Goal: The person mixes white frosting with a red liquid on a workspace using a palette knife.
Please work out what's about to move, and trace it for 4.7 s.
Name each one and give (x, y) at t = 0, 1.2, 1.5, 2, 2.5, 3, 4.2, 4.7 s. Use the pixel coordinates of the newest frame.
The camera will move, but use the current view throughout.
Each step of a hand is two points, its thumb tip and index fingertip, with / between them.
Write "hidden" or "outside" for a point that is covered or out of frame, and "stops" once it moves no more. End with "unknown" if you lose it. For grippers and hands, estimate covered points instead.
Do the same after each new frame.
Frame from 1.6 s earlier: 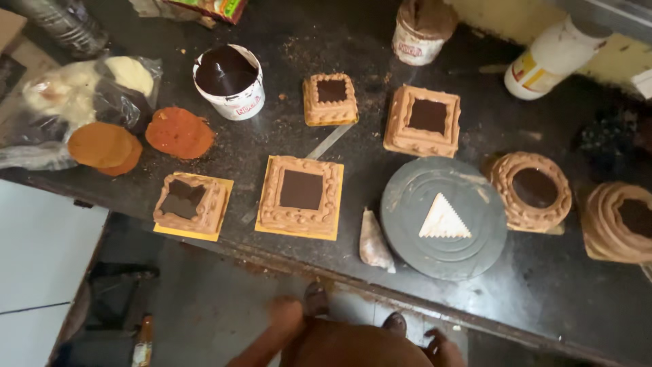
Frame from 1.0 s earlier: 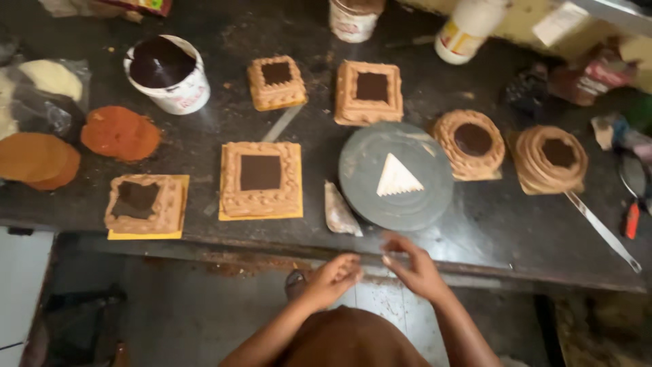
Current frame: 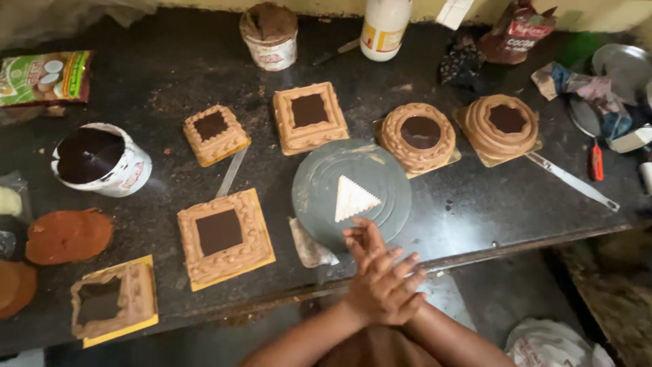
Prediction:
round chocolate cake with circular center: (419, 137) (419, 137) (419, 137) (413, 136) (398, 119) (394, 111) stops
round chocolate cake with star center: (501, 125) (501, 125) (501, 125) (501, 125) (501, 125) (491, 128) (484, 123) (484, 123)
left hand: (418, 288)/(413, 269) (416, 213)/(401, 190) (417, 213)/(402, 191) (418, 213)/(403, 191) (419, 211)/(402, 190) (422, 209)/(406, 189) (420, 207)/(407, 186) (421, 211)/(403, 190)
right hand: (347, 239)/(353, 216) (459, 150)/(449, 159) (455, 148)/(453, 158) (452, 148)/(442, 148) (426, 141)/(420, 138) (551, 142)/(546, 146) (524, 95)/(522, 92) (446, 69)/(449, 59)

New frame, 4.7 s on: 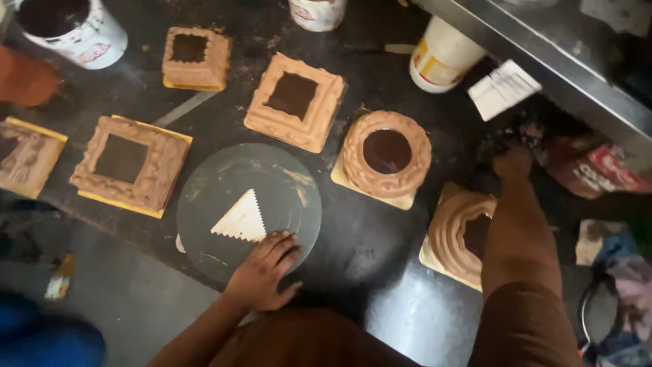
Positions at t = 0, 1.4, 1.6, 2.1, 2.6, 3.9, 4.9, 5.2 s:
dark patterned cloth: (512, 138) outside outside (379, 339) (249, 309) outside outside hidden
long steel palette knife: hidden (505, 343) outside (358, 358) outside outside outside outside
left hand: (297, 283)/(297, 248) (352, 350)/(359, 358) (364, 355)/(374, 357) (384, 329)/(382, 326) (247, 290)/(250, 290) outside outside outside
right hand: (499, 146)/(513, 138) (493, 349)/(503, 347) (490, 366)/(495, 356) (384, 360)/(383, 333) outside outside outside outside

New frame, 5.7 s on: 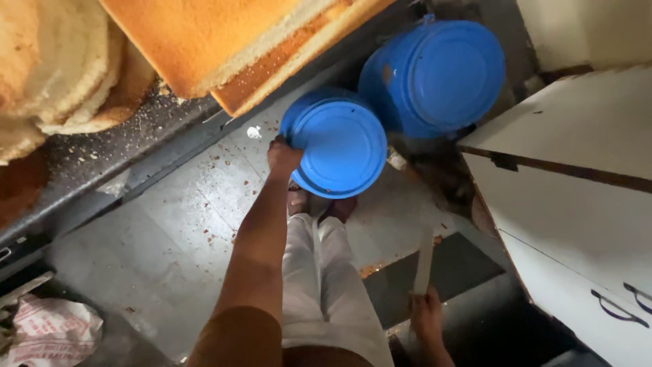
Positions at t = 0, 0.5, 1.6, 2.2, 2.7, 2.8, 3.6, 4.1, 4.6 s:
long steel palette knife: (424, 270) (446, 282) (419, 177) (352, 152) (189, 271) (174, 273) (454, 223) (435, 227) (391, 178)
blue barrel of chocolate frosting: (326, 135) (326, 135) (331, 136) (305, 167) (239, 201) (211, 206) (218, 204) stops
blue barrel lid with brown smudge: (339, 148) (399, 178) (341, 146) (323, 197) (241, 224) (193, 225) stops
blue barrel of white frosting: (428, 80) (428, 80) (428, 80) (428, 80) (428, 80) (428, 80) (421, 84) (338, 135) (322, 158)
blue barrel lid: (457, 75) (457, 75) (457, 75) (457, 75) (457, 75) (457, 75) (457, 74) (353, 144) (330, 175)
left hand: (298, 146)/(282, 133) (373, 212)/(364, 189) (300, 141)/(282, 148) (292, 223)/(286, 222) (303, 216)/(295, 220) (294, 212)/(291, 217) (418, 70)/(386, 67) (327, 177)/(318, 183) (306, 193)/(276, 179)
right hand: (414, 292)/(413, 291) (436, 308)/(434, 302) (408, 199)/(413, 193) (343, 183)/(348, 167) (204, 254)/(196, 240) (205, 256)/(185, 246) (440, 242)/(443, 246) (432, 246)/(429, 247) (386, 208)/(389, 197)

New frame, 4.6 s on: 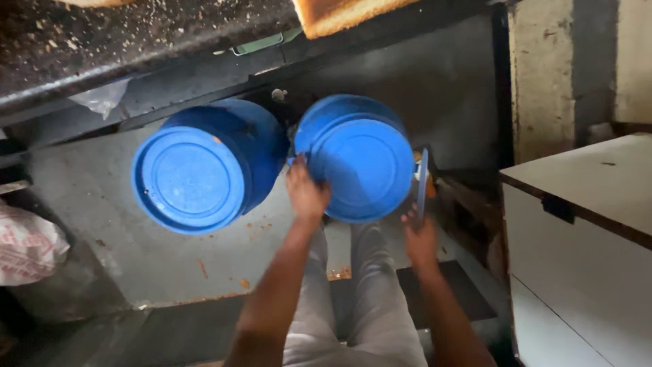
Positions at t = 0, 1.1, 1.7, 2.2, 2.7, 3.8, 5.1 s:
long steel palette knife: (422, 192) (459, 212) (468, 289) (463, 292) (444, 274) (406, 206) hidden
blue barrel of white frosting: (351, 148) (340, 153) (340, 153) (340, 153) (340, 153) (339, 165) (323, 164)
blue barrel lid: (361, 169) (400, 204) hidden hidden hidden hidden hidden
left hand: (325, 181)/(298, 155) (346, 207)/(330, 193) outside unknown
right hand: (406, 223)/(412, 211) (438, 237)/(444, 231) (453, 309)/(463, 297) (451, 311)/(466, 294) (443, 315)/(448, 296) (421, 207)/(409, 192) (389, 141)/(391, 137)

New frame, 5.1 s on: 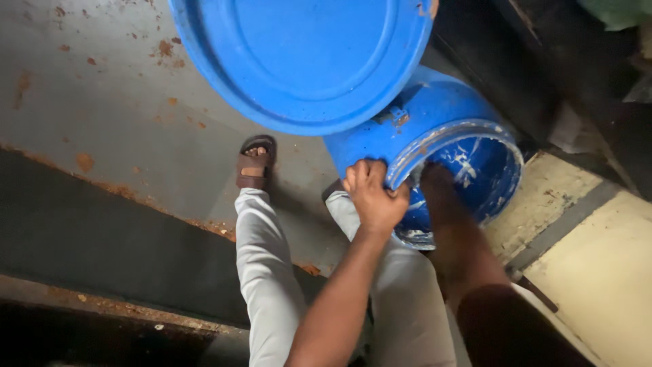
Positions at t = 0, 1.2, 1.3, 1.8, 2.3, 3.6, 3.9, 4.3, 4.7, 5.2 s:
long steel palette knife: hidden (465, 229) (502, 290) outside hidden hidden hidden hidden hidden (9, 122)
blue barrel of white frosting: (433, 158) (419, 155) (417, 149) (395, 148) stops
large lump of white frosting: hidden (453, 205) (483, 255) hidden hidden hidden hidden hidden hidden hidden
left hand: (399, 181)/(387, 167) (405, 222)/(367, 183) (401, 234)/(391, 205) unknown
right hand: (425, 167)/(424, 163) (491, 270)/(486, 253) (527, 343)/(528, 312) outside unknown

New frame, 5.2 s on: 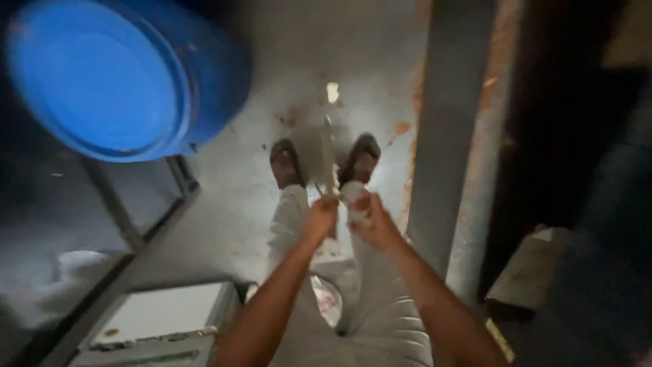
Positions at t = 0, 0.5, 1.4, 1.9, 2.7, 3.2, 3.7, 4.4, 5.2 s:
long steel palette knife: (328, 173) (309, 124) (320, 160) (408, 216) outside outside outside outside outside
small dab of white frosting: (332, 93) (338, 76) (392, 149) outside outside outside outside hidden hidden
left hand: (336, 199)/(341, 197) (302, 150)/(308, 152) (327, 180)/(335, 182) (388, 262)/(390, 266) outside outside outside outside outside
right hand: (353, 220)/(362, 196) (339, 78)/(338, 72) (410, 142)/(395, 136) outside outside outside outside outside outside

